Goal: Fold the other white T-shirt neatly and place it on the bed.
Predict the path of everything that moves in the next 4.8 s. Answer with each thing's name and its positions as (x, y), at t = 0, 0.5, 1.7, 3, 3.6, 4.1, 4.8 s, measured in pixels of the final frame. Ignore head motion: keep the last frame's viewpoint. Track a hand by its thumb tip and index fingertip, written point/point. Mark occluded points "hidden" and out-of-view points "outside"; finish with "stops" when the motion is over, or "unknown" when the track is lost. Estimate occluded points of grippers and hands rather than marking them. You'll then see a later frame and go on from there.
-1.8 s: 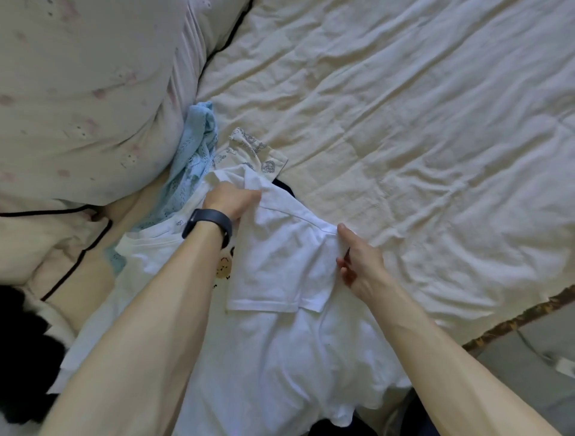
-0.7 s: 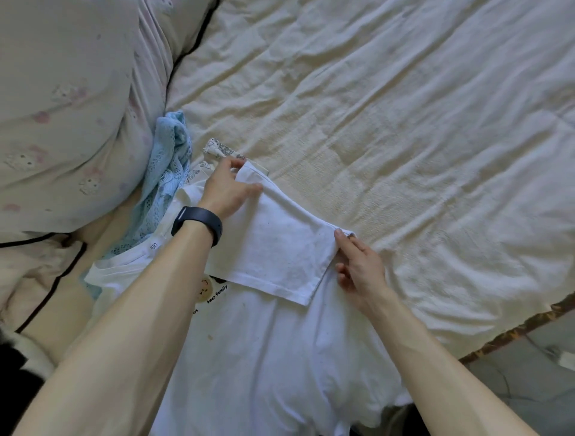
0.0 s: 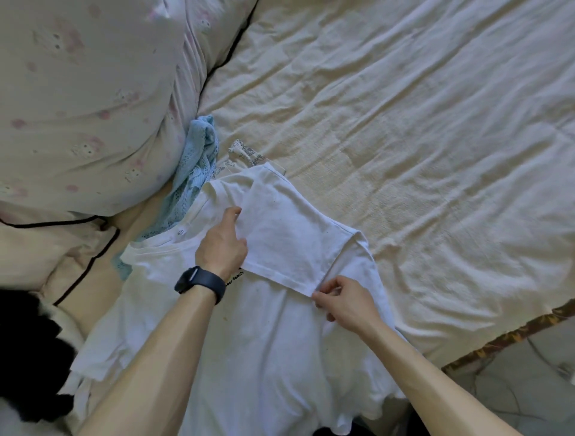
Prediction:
white T-shirt with bear print: (261, 319) (258, 317) (161, 383) (224, 355) (209, 366) (214, 358) (223, 338)
left hand: (242, 238)/(239, 209) (290, 261)/(262, 238) (113, 381)/(121, 367) (219, 399)/(208, 367) (160, 401)/(165, 387) (155, 372)/(162, 371) (174, 326)/(149, 302)
right hand: (314, 292)/(322, 294) (285, 239)/(273, 213) (71, 357)/(68, 350) (232, 302)/(219, 286) (97, 305)/(101, 299) (107, 302)/(113, 287) (190, 341)/(178, 307)

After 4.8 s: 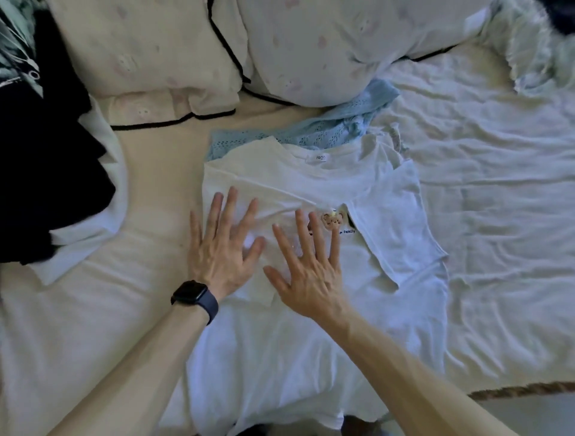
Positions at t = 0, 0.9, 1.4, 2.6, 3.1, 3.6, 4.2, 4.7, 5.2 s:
white T-shirt with bear print: (319, 279) (325, 286) (340, 317) outside (387, 362) (338, 293) (347, 272) (342, 265) (341, 268)
left hand: (261, 239)/(251, 200) (238, 429)/outside outside outside (158, 422)/(160, 390) (190, 234)/(185, 251) (166, 209)/(169, 219) (167, 196)/(166, 206) (250, 213)/(240, 204)
right hand: (269, 264)/(283, 224) (419, 399)/(422, 394) (476, 426)/(478, 417) outside (560, 338)/(561, 330) (455, 230)/(449, 236) (470, 200)/(465, 203) (447, 178)/(445, 180) (404, 200)/(402, 181)

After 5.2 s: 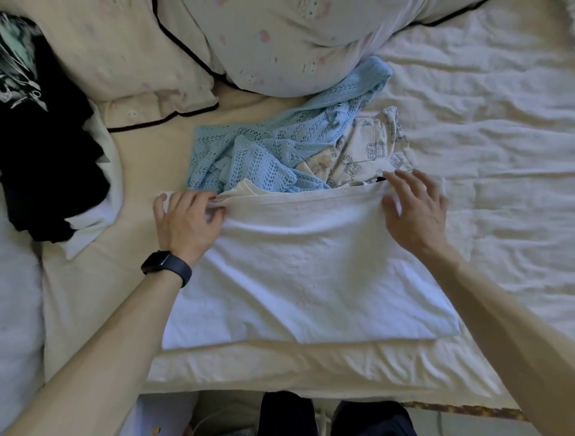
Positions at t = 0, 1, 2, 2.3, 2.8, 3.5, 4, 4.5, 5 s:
white T-shirt with bear print: (310, 265) (308, 261) (307, 268) (302, 271) (302, 271) (349, 286) (344, 286) (285, 306) (231, 281)
left hand: (220, 209)/(213, 199) (240, 292)/(228, 263) (175, 351)/(155, 361) (309, 315)/(300, 279) (350, 316)/(343, 278) (420, 302)/(417, 327) (469, 338)/(462, 334) (291, 368)/(297, 385) (169, 354)/(170, 360)
right hand: (388, 198)/(388, 176) (342, 255)/(357, 225) (423, 344)/(432, 344) (315, 309)/(322, 276) (388, 300)/(393, 267) (505, 305)/(494, 294) (438, 246)/(428, 239) (335, 256)/(336, 250) (187, 263)/(186, 257)

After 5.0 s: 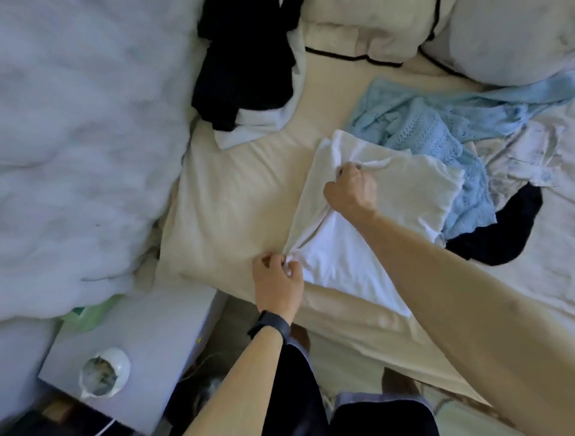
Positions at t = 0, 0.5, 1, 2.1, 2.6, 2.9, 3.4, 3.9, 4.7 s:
white T-shirt with bear print: (373, 220) (365, 212) (362, 221) (350, 287) (350, 287) (350, 295) (353, 313) (351, 321) (366, 344)
left hand: (292, 264)/(288, 269) (285, 259)/(278, 256) (289, 258)/(288, 263) (333, 234)/(339, 208) (273, 332)/(261, 312) (275, 321)/(268, 319) (283, 348)/(283, 339) (270, 352)/(262, 360) (306, 320)/(309, 318)
right hand: (339, 190)/(338, 185) (295, 185)/(323, 178) (398, 280)/(402, 293) (388, 272)/(408, 249) (357, 360)/(368, 354) (369, 368)/(368, 374) (386, 387)/(380, 389) (385, 397)/(380, 399) (423, 380)/(417, 387)

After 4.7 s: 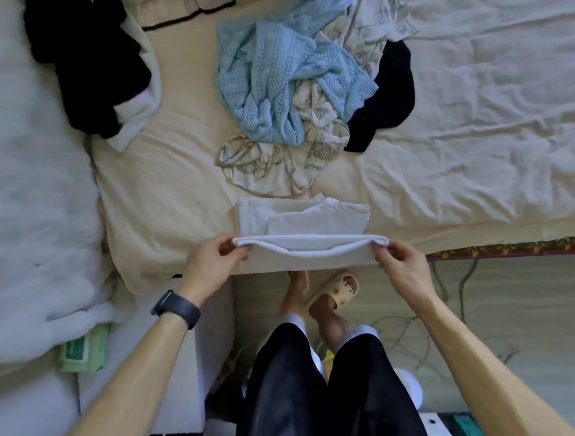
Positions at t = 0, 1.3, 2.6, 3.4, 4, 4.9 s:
white T-shirt with bear print: (307, 238) (303, 227) (421, 248) outside outside outside
left hand: (246, 244)/(249, 242) (260, 213)/(237, 221) (359, 225)/(339, 218) outside outside outside
right hand: (375, 245)/(372, 253) (343, 240)/(341, 241) (516, 258)/(517, 277) outside outside outside

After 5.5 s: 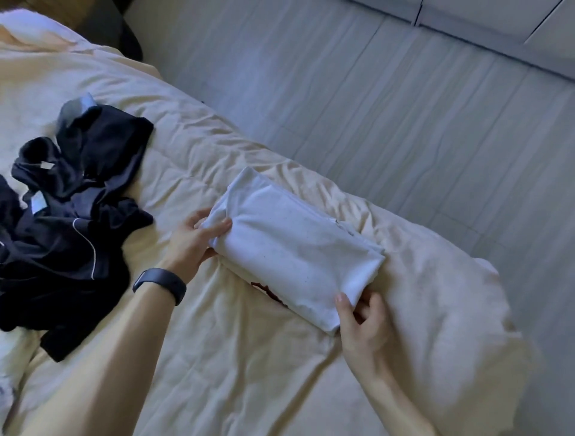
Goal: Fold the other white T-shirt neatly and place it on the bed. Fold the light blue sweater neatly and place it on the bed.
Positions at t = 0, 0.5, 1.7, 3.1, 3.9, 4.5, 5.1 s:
left hand: (231, 223)/(222, 211) (297, 227)/(286, 191) outside unknown
right hand: (339, 293)/(346, 295) (296, 270)/(312, 232) outside unknown

